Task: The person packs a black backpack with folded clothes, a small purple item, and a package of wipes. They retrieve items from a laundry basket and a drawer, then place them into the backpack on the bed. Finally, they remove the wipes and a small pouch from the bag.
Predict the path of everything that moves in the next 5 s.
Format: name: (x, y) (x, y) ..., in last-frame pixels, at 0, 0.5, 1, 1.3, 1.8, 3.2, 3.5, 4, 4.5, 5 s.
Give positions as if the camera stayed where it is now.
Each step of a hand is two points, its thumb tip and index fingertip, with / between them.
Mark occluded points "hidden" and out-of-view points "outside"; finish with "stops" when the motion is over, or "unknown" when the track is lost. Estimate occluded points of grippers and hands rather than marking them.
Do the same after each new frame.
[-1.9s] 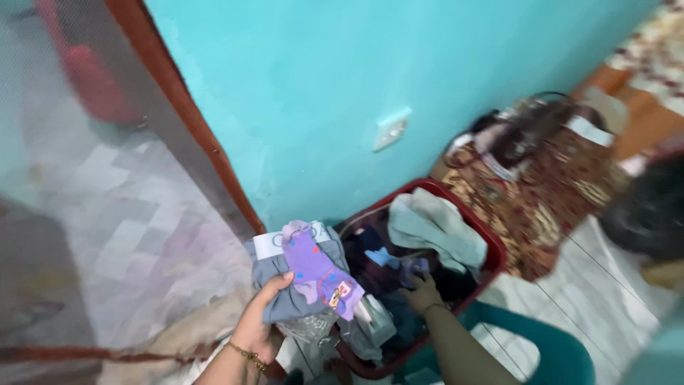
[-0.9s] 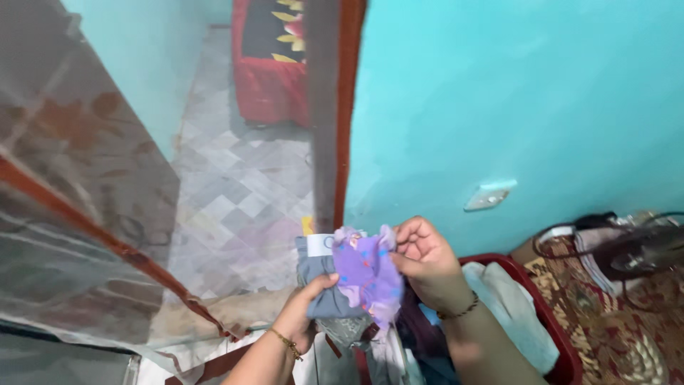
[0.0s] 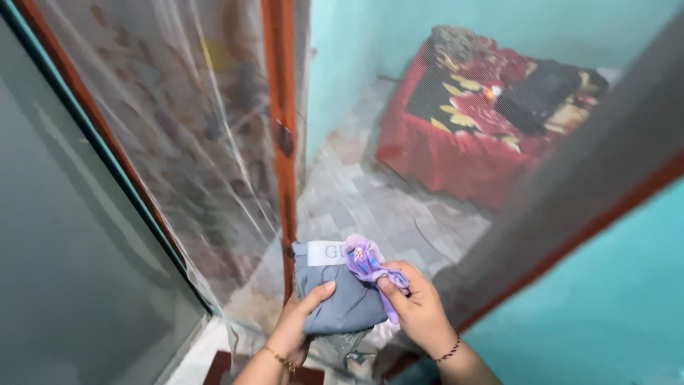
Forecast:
folded gray underwear and green lace bra bundle: (340, 297) (311, 205) (354, 101) (386, 81) (477, 76) (492, 53) (511, 61) (551, 67) (562, 82) (530, 109)
small purple sock: (367, 261) (335, 150) (535, 72) (589, 71) (543, 83) (505, 49) (526, 60) (561, 78) (572, 98) (551, 141)
small purple sock: (383, 274) (351, 162) (553, 86) (601, 93) (557, 105) (506, 60) (527, 70) (560, 87) (572, 107) (551, 148)
mesh door curtain with orange trim: (284, 160) (331, 76) (524, 123) (543, 99) (524, 102) hidden hidden hidden hidden hidden
left hand: (328, 286)/(332, 277) (299, 193)/(314, 202) (343, 92)/(360, 105) (375, 74)/(387, 88) (481, 91)/(493, 122) (489, 61)/(493, 74) (507, 70)/(510, 82) (549, 80)/(547, 89) (557, 92)/(559, 103) (532, 116)/(534, 124)
right hand: (380, 281)/(377, 271) (362, 147)/(347, 146) (540, 74)/(574, 69) (576, 101)/(586, 102) (546, 99)/(557, 114) (500, 61)/(509, 59) (522, 69)/(529, 69) (555, 90)/(565, 85) (564, 111)/(574, 106) (547, 146)/(554, 149)

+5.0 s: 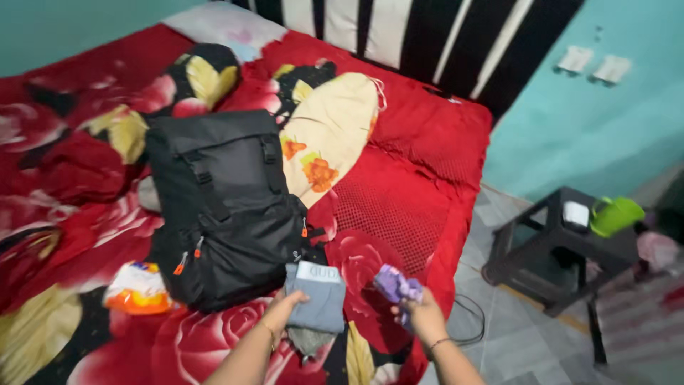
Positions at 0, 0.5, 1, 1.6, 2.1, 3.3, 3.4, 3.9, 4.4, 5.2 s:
folded gray underwear and green lace bra bundle: (314, 306) (280, 315) (280, 315) (280, 315) (280, 315) (304, 254) (326, 263) (300, 318) (303, 346) (331, 351)
small purple sock: (394, 284) (318, 324) (336, 315) stops
black backpack: (224, 209) (224, 209) (225, 216) (224, 212) (223, 213) (213, 211) (211, 209) (221, 227) stops
left hand: (313, 288)/(317, 278) (271, 309)/(261, 305) (196, 255)/(194, 245) (241, 251)/(229, 240) (232, 263)/(221, 261) (255, 295)/(253, 274) (251, 280)/(250, 252) (270, 316)/(301, 298) outside/(297, 304) (292, 329)/(321, 320)
right hand: (400, 297)/(402, 279) (327, 312)/(337, 295) (209, 260)/(205, 255) (271, 234)/(275, 233) (307, 260)/(343, 233) (326, 277)/(321, 244) (346, 288)/(343, 254) (290, 373)/(308, 323) (312, 366)/(326, 330) (395, 372)/(334, 343)

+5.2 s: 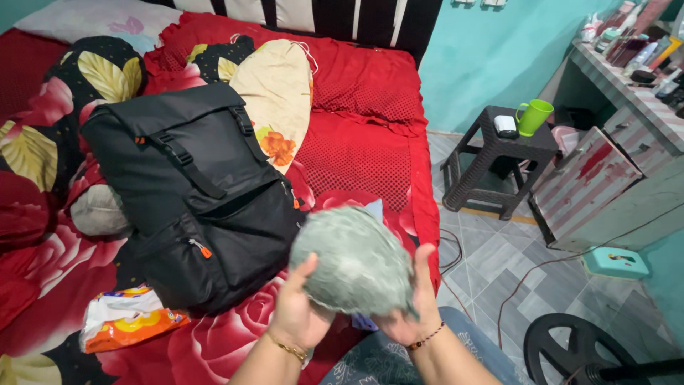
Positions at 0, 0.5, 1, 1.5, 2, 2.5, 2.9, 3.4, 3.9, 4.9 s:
folded gray underwear and green lace bra bundle: (353, 262) (340, 303) (323, 300) (296, 164) (231, 188) (238, 201) (231, 199) (250, 217) (253, 256) (272, 237)
black backpack: (198, 195) (198, 195) (198, 195) (191, 185) (189, 184) (193, 180) (191, 182) (199, 182) (213, 195) (211, 194)
left hand: (310, 258)/(332, 244) (316, 286)/(333, 265) (314, 274)/(305, 242) (244, 223)/(242, 222) (251, 234)/(254, 228) (252, 235)/(249, 233) (243, 242)/(238, 240) (257, 244)/(254, 239) (272, 270)/(269, 266) (268, 264)/(262, 261)
right hand: (419, 245)/(357, 245) (383, 252)/(353, 262) (348, 307)/(336, 277) (311, 198)/(312, 176) (257, 212)/(250, 185) (269, 213)/(252, 197) (264, 219)/(235, 196) (274, 213)/(256, 216) (279, 257)/(277, 255) (295, 236)/(288, 214)

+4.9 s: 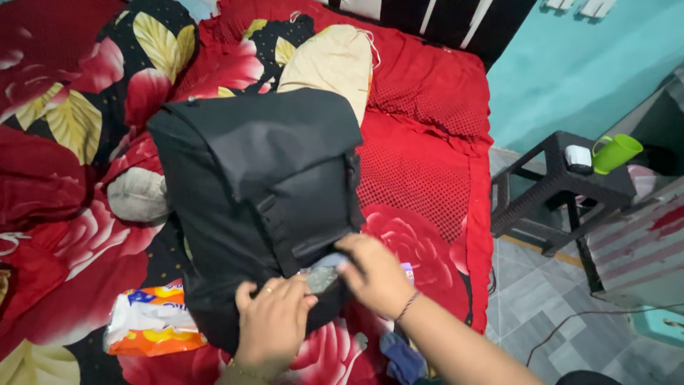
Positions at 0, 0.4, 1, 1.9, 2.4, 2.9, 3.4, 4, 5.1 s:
folded gray underwear and green lace bra bundle: (323, 274) (318, 260) hidden hidden (316, 246) stops
small purple sock: (406, 274) (406, 274) (406, 274) (406, 274) (406, 274) (406, 274) (406, 274) (421, 336) outside
small purple sock: (402, 356) (402, 356) (402, 356) (391, 351) (428, 320) (394, 334) (347, 311) (412, 370) outside
black backpack: (262, 212) (254, 206) (254, 209) (248, 194) (248, 206) stops
left hand: (311, 299)/(305, 293) (310, 279)/(304, 261) (344, 286)/(337, 280) (333, 231)/(327, 220) (414, 318)/(389, 272) (396, 311)/(389, 303) (323, 290)/(336, 292) (377, 319)/(418, 333) (392, 345)/(439, 363)
right hand: (344, 269)/(341, 244) (338, 244)/(330, 230) (341, 238)/(341, 223) (390, 381)/(392, 339) (447, 310)/(438, 303) (410, 371)/(404, 345) (380, 351)/(386, 314) (455, 377)/(449, 378) outside

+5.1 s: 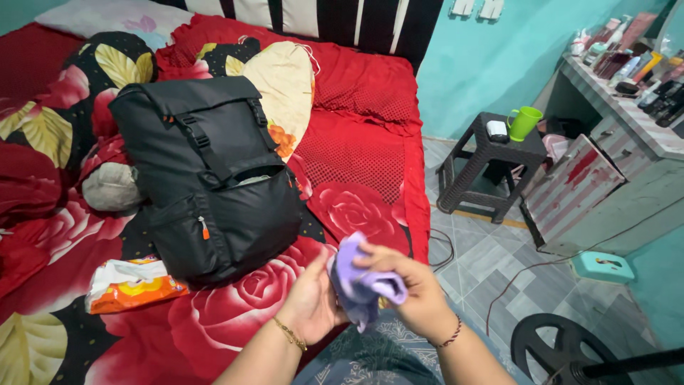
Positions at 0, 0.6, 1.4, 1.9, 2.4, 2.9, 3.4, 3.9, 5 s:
small purple sock: (372, 278) (344, 266) (364, 282) (348, 268) (342, 252) (270, 193) (270, 186) (273, 204) hidden
small purple sock: (353, 291) (341, 283) (366, 293) (352, 272) (346, 257) (273, 197) (274, 191) (276, 208) hidden
black backpack: (207, 180) (207, 180) (207, 180) (207, 180) (207, 180) (205, 172) (205, 170) (199, 172) (197, 157)
left hand: (323, 250)/(362, 260) (343, 254)/(353, 247) (359, 273)/(367, 265) (339, 274)/(343, 240) (310, 237)/(301, 216) (263, 207)/(252, 191) (267, 204)/(261, 200) (266, 223)/(262, 220) (262, 212)/(257, 198)
right hand: (372, 296)/(370, 278) (379, 282)/(375, 250) (381, 276)/(371, 272) (372, 268)/(364, 261) (353, 266)/(359, 251) (285, 195)/(284, 189) (284, 187)/(284, 180) (280, 198)/(290, 178) (278, 199)/(285, 201)

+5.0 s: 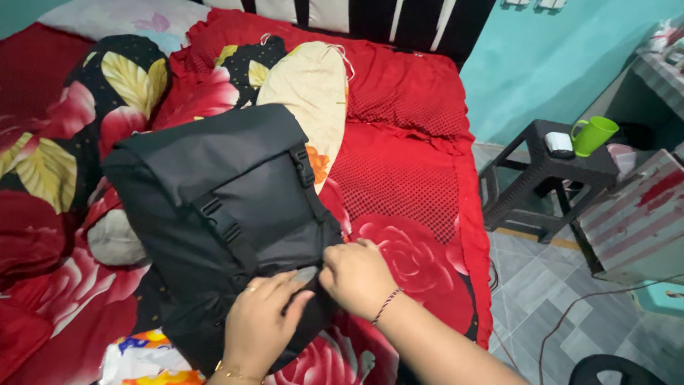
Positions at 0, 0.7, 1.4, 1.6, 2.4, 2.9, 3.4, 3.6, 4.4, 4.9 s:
black backpack: (227, 230) (225, 243) (210, 246) (210, 246) (210, 246) (248, 246) (199, 298) (173, 328) hidden hidden
orange and white pack of wipes: (150, 361) (150, 361) (134, 320) (261, 294) (367, 265) (401, 233) (431, 215) (425, 213) (358, 279) (444, 321)
left hand: (309, 294)/(302, 276) outside (92, 359)/(41, 342) (212, 318)/(195, 286) (302, 286)/(266, 245) (251, 221)/(246, 216) (216, 376)/(210, 376) outside outside (323, 363)/(295, 329)
right hand: (325, 268)/(332, 269) (249, 295)/(262, 292) (265, 335)/(282, 250) (304, 308)/(303, 253) (389, 268)/(382, 245) (416, 243)/(412, 222) (452, 237)/(433, 221) (451, 240)/(424, 224) (408, 307)/(381, 253) (482, 320)/(446, 282)

